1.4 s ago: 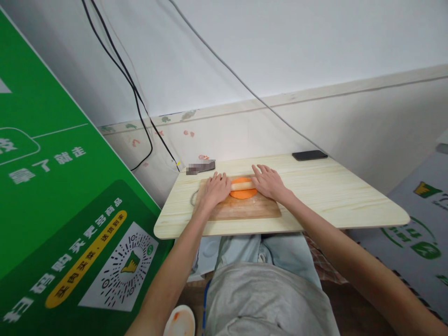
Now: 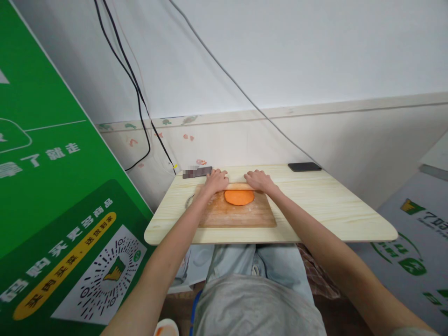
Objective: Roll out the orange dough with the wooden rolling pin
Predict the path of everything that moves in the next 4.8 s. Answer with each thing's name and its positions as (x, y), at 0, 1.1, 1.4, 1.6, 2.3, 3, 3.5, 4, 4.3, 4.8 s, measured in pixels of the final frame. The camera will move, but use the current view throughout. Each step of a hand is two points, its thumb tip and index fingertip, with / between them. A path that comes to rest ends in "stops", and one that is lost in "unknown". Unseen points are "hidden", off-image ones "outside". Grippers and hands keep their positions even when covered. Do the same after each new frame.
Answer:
left hand: (224, 177)/(227, 173) (225, 172)/(226, 173) (226, 175)/(226, 176) (227, 178)/(226, 178) (227, 180)/(227, 184) stops

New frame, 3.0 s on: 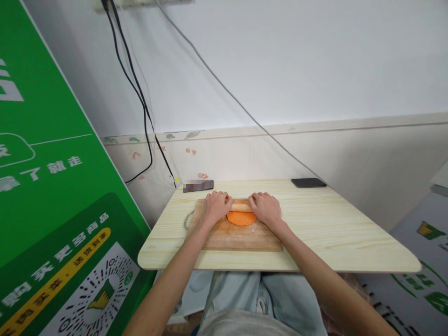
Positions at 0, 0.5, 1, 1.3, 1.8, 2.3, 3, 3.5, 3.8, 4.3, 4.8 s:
right hand: (252, 196)/(253, 202) (252, 196)/(253, 201) (252, 196)/(253, 202) (252, 196)/(253, 202) (252, 196)/(253, 201) (251, 205)/(252, 201) (250, 204)/(248, 206) (256, 204)/(253, 201) (248, 213)/(246, 210) (250, 205)/(249, 206) (245, 210)/(246, 207)

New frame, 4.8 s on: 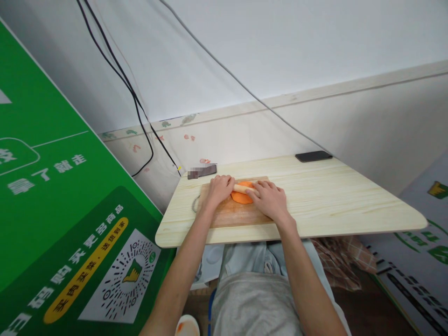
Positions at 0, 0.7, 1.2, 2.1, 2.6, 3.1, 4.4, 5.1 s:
left hand: (231, 179)/(232, 186) (230, 190)/(231, 187) (230, 186)/(231, 183) (228, 194)/(229, 189) (227, 193)/(230, 188) (230, 189)/(230, 186) (229, 200)/(228, 190) (227, 192)/(230, 195)

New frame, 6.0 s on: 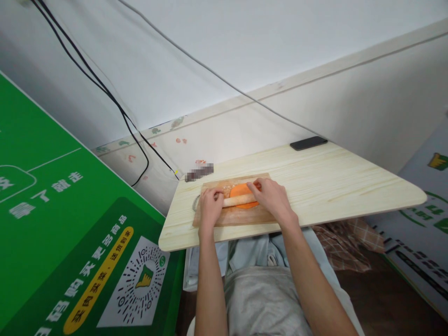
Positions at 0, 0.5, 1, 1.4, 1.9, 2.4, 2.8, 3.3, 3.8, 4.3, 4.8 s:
wooden rolling pin: (242, 199) (246, 196) (246, 198) (245, 198) (246, 198) (248, 197) (248, 193) (247, 192) (247, 190) (248, 191) (249, 193)
right hand: (250, 182)/(253, 188) (256, 179)/(255, 182) (259, 183)/(254, 183) (259, 183)/(255, 181) (254, 192)/(256, 182) (258, 198)/(256, 185) (247, 190)/(247, 180) (236, 183)/(240, 186) (233, 182)/(237, 185) (234, 183)/(238, 183) (236, 186)/(239, 186)

